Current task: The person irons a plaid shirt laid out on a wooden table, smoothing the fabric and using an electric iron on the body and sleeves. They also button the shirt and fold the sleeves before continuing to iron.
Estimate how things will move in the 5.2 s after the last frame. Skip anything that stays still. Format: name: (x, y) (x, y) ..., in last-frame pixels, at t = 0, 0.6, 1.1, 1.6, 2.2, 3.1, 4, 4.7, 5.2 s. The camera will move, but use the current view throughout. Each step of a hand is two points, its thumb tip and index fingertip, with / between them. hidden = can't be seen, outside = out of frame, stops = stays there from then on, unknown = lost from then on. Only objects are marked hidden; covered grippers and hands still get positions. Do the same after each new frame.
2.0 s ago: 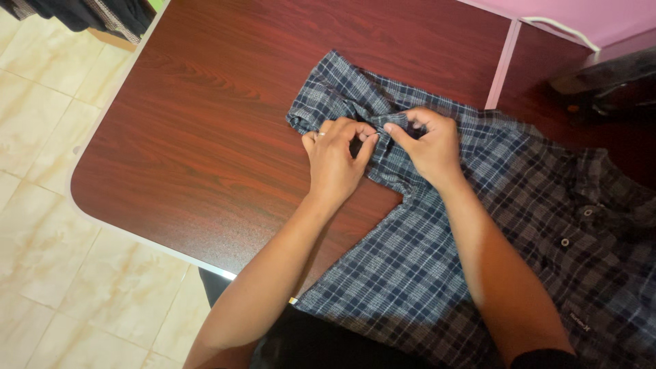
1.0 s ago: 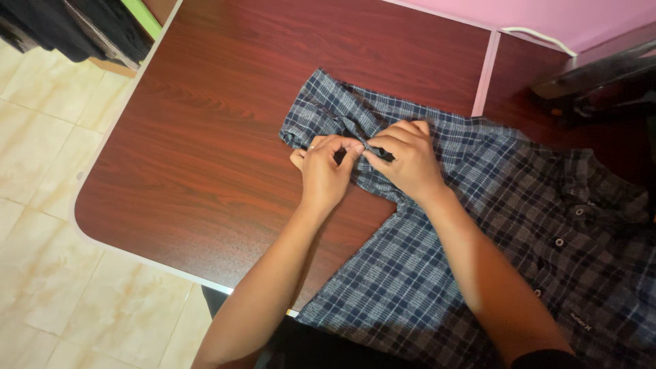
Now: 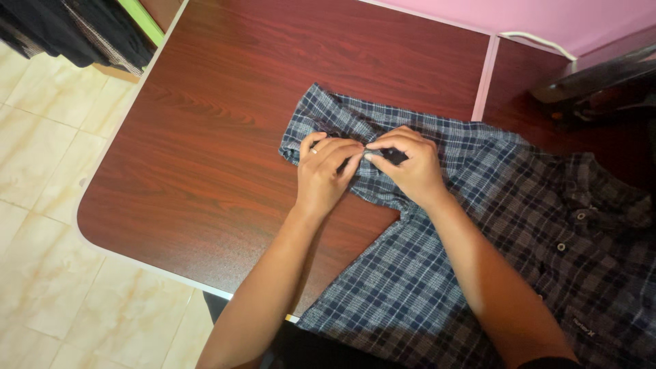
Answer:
blue plaid shirt: (484, 230) (482, 227) (483, 229) (484, 226) (485, 226) (481, 224) (472, 224) (464, 229) (464, 229)
black and silver electric iron: (599, 88) (599, 88) (599, 88) (599, 88) (599, 88) (599, 88) (599, 88) (620, 46) (421, 126)
left hand: (361, 153)/(358, 151) (363, 159)/(356, 150) (361, 158)/(359, 143) (355, 156)/(351, 139) (353, 148)/(347, 128) (178, 94)/(158, 85) (250, 99)/(226, 71) (380, 185)/(364, 131) (302, 140)/(289, 113)
right hand: (368, 158)/(372, 147) (365, 161)/(371, 155) (367, 156)/(372, 152) (364, 148)/(364, 142) (385, 130)/(385, 128) (364, 147)/(371, 130) (379, 154)/(393, 108) (618, 68)/(638, 56) (442, 88)/(428, 90)

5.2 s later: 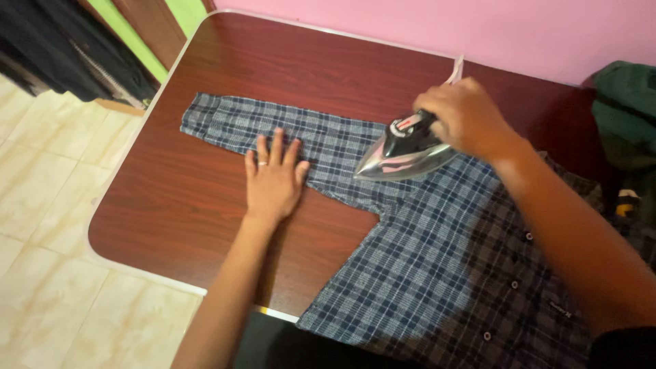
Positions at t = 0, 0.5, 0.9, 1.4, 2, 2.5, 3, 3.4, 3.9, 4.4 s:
black and silver electric iron: (415, 147) (389, 169) (373, 170) (365, 157) (345, 174) (318, 167) (328, 167) (324, 163) (280, 142) (250, 126)
left hand: (308, 164)/(296, 140) (294, 174)/(286, 140) (295, 174)/(281, 139) (312, 176)/(279, 141) (316, 183)/(278, 141) (306, 172)/(269, 147) (284, 141)/(274, 114) (275, 135)/(263, 111) (227, 133)/(198, 118) (216, 147)/(212, 150)
right hand: (435, 118)/(423, 119) (411, 146)/(396, 143) (399, 142)/(389, 135) (380, 133)/(387, 121) (373, 139)/(378, 125) (341, 137)/(347, 121) (341, 130)/(351, 118) (333, 126)/(344, 115) (291, 112)/(296, 100) (258, 105)/(264, 92)

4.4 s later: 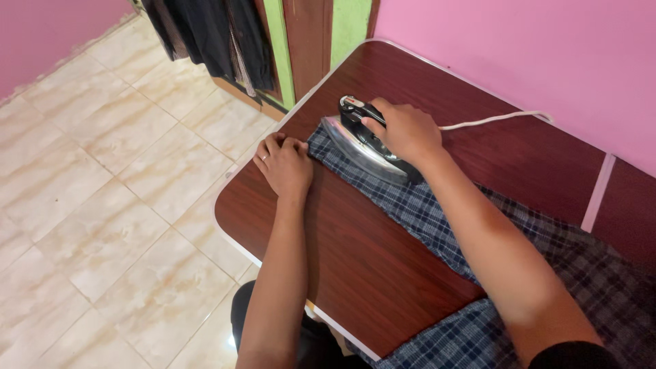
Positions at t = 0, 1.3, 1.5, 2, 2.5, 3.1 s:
black and silver electric iron: (369, 140) (381, 174) (382, 178) (391, 185) (418, 205) (461, 218)
left hand: (303, 144)/(298, 145) (321, 155)/(319, 135) (316, 152)/(316, 132) (347, 141)/(350, 121) (346, 139)/(350, 122) (401, 194)/(389, 157)
right hand: (362, 121)/(370, 111) (373, 164)/(376, 149) (378, 164)/(376, 151) (378, 165)/(408, 178) (411, 184)/(434, 190) (459, 192)/(481, 194)

